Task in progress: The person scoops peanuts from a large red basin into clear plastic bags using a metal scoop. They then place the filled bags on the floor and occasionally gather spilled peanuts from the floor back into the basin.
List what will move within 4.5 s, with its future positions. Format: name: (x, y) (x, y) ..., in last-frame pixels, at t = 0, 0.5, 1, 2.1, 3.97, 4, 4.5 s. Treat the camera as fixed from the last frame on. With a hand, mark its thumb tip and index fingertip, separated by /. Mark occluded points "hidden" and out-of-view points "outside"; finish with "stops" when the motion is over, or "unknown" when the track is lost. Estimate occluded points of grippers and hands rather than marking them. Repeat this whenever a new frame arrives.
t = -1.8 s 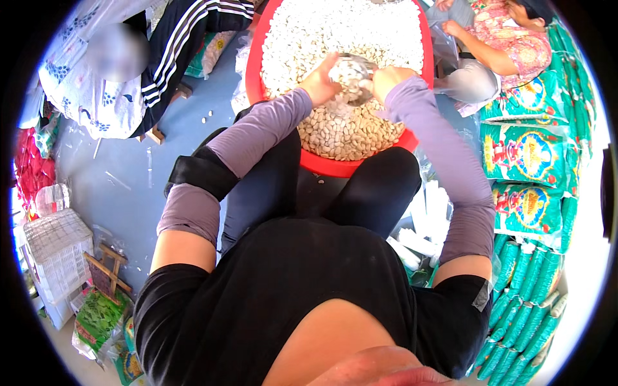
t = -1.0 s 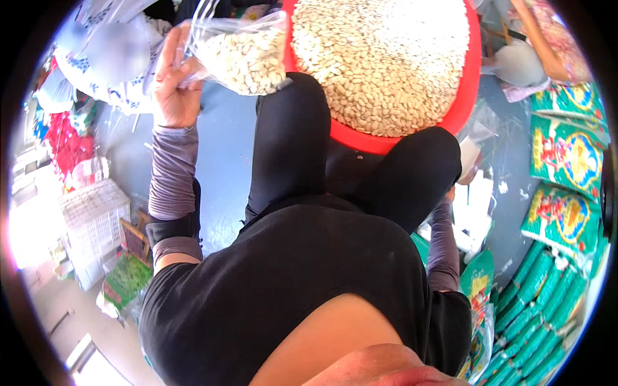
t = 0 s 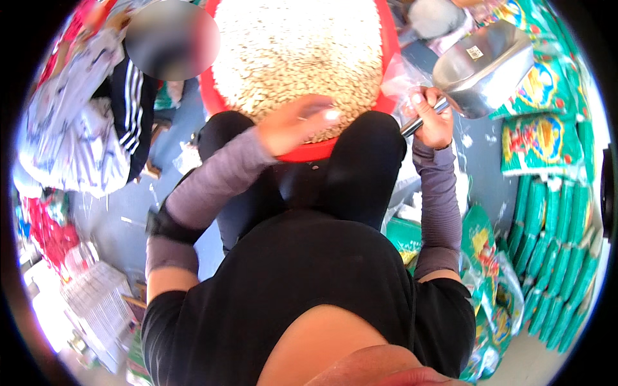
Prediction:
metal scoop: (481, 69) (380, 49) (360, 23) (338, 88) (321, 51) (332, 46) (332, 55)
clear plastic bag: (404, 85) (336, 84) (322, 99) (280, 84) (276, 75) (279, 78) (295, 72)
left hand: (329, 116)/(331, 107) (343, 109)/(349, 103) (319, 99)/(315, 93) (258, 69)/(247, 67) (257, 67)/(263, 53) (259, 70)/(268, 57) (278, 71)/(274, 47)
right hand: (416, 99)/(430, 107) (355, 113)/(356, 114) (335, 102)/(351, 99) (350, 91)/(350, 87) (356, 56)/(370, 55) (365, 53)/(381, 55) (336, 64)/(338, 71)

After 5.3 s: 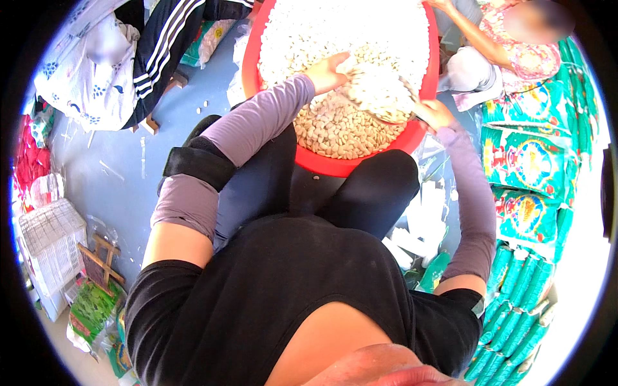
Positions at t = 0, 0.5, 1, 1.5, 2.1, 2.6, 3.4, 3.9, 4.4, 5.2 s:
metal scoop: (382, 95) (410, 81) (430, 170) (402, 166) (510, 145) (444, 92) (469, 81) (467, 78) (452, 69) (473, 59)
clear plastic bag: (346, 96) (349, 74) (209, 81) (184, 141) (202, 139) (202, 139) (202, 139) (202, 139) (202, 139) hidden
clear plastic bag: hidden hidden hidden hidden (444, 144) (387, 107) (409, 177) (374, 165) (365, 166) (393, 131)
left hand: (342, 76)/(348, 52) (337, 67)/(338, 40) (171, 77)/(166, 33) (177, 147)/(172, 144) (419, 152)/(406, 124) (386, 123)/(397, 106) (405, 146)/(412, 108) (380, 114)/(377, 111) (361, 101)/(352, 95) (379, 112)/(380, 111)
right hand: (413, 103)/(415, 118) (424, 117)/(433, 122) (403, 184)/(407, 190) (378, 184)/(383, 188) (443, 171)/(450, 167) (405, 145)/(415, 148) (409, 135)/(419, 137) (417, 126)/(427, 129) (410, 123)/(422, 112) (415, 100)/(429, 113)

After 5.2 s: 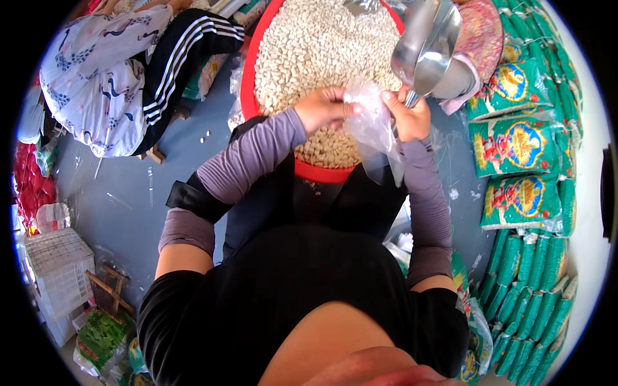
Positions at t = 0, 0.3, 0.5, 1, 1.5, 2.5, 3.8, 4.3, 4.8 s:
metal scoop: (426, 48) (410, 53) (378, 64) (420, 62) (401, 56) (355, 67) (376, 62) (375, 93) (371, 103)
clear plastic bag: (374, 125) (364, 127) (340, 136) (354, 142) (356, 145) (337, 135) (329, 86) (334, 116) (344, 122)
left hand: (358, 111)/(360, 112) (342, 83)/(344, 90) (331, 87)/(332, 93) (311, 96)/(317, 84) (328, 115)/(316, 101) (308, 84)/(311, 87) (313, 65)/(314, 47) (339, 87)/(349, 71) (356, 95)/(372, 84)
right hand: (386, 95)/(400, 103) (377, 100)/(385, 108) (352, 118)/(358, 119) (387, 105)/(402, 110) (376, 105)/(394, 108) (338, 111)/(347, 110) (397, 91)/(396, 105) (401, 114)/(399, 127) (380, 117)/(388, 129)

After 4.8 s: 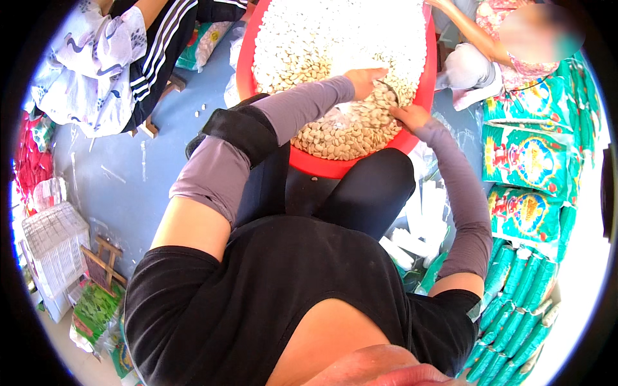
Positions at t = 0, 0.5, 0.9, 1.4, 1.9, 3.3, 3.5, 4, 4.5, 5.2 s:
metal scoop: (384, 93) (403, 74) (381, 75) (404, 70) (353, 65) (423, 168) (473, 171) (422, 77) (410, 88) (351, 78)
clear plastic bag: (351, 111) (340, 75) (352, 71) (348, 70) (336, 84) (191, 139) stops
clear plastic bag: hidden hidden hidden hidden hidden hidden (432, 157) (378, 128) (338, 100) (344, 126)
left hand: (369, 82)/(389, 72) (316, 69)/(324, 48) (325, 79)/(339, 51) (326, 74)/(333, 44) (329, 70)/(331, 42) (191, 156)/(195, 147) (208, 99)/(207, 90) (366, 108)/(372, 96) (300, 74)/(297, 74) (318, 100)/(333, 97)
right hand: (393, 110)/(400, 124) (425, 101)/(432, 108) (375, 87)/(371, 88) (424, 93)/(419, 107) (372, 76)/(385, 83) (399, 183)/(404, 181) (435, 176)/(440, 179) (379, 137)/(393, 138) (409, 120)/(411, 125) (366, 94)/(364, 107)

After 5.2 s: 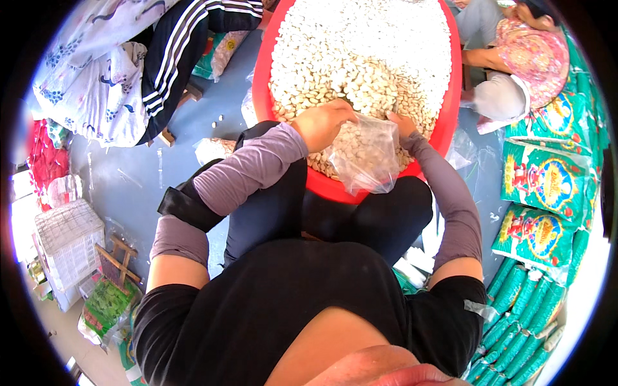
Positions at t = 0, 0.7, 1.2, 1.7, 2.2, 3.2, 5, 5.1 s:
metal scoop: (375, 95) (414, 113) (367, 99) (383, 92) (406, 92) (466, 156) (470, 100) (455, 90)
clear plastic bag: (365, 154) (371, 119) (340, 116) (352, 102) (354, 98) (328, 102) (221, 127) (221, 127)
left hand: (339, 124)/(355, 122) (358, 95)/(364, 73) (335, 101)/(334, 69) (330, 105)/(332, 68) (332, 104)/(332, 67) (304, 89)/(304, 49) (340, 130)/(339, 119) (328, 123)/(333, 111)
right hand: (390, 112)/(387, 126) (436, 136)/(435, 152) (401, 131)/(410, 123) (381, 107)/(382, 114) (427, 117)/(422, 130) (448, 196)/(453, 191) (416, 142)/(425, 148) (415, 137)/(421, 140)

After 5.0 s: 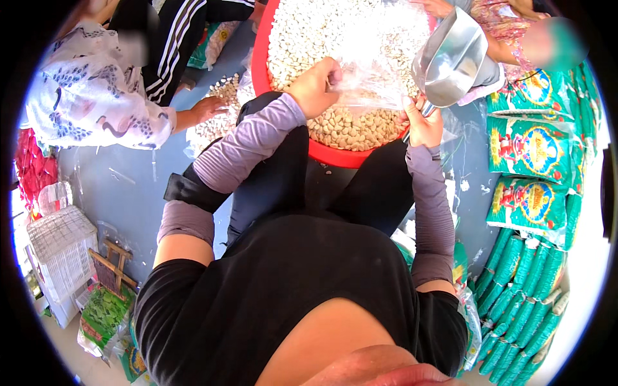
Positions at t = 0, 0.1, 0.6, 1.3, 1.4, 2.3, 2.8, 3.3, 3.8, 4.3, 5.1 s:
metal scoop: (449, 60) (436, 56) (377, 82) (398, 62) (403, 73) (389, 78) (357, 110) (392, 76) (348, 64) (457, 92) (414, 175)
clear plastic bag: (370, 82) (366, 84) (356, 104) (351, 94) (355, 90) (335, 66) (333, 70) (340, 61) (336, 78) (318, 60) hidden
left hand: (339, 93)/(338, 82) (327, 88)/(332, 76) (332, 110)/(350, 112) (329, 87)/(340, 77) (332, 87)/(343, 71) (324, 67)/(320, 40) (324, 67)/(324, 41) (330, 65)/(328, 41) (336, 68)/(334, 43) (302, 49)/(314, 30) (180, 112)/(187, 106)
right hand: (407, 99)/(416, 105) (405, 99)/(411, 102) (375, 95)/(383, 104) (418, 84)/(415, 96) (426, 95)/(424, 108) (419, 101)/(429, 104) (371, 119)/(373, 116) (420, 93)/(415, 104) (360, 69)/(368, 68) (465, 129)/(461, 132) (396, 188)/(399, 192)

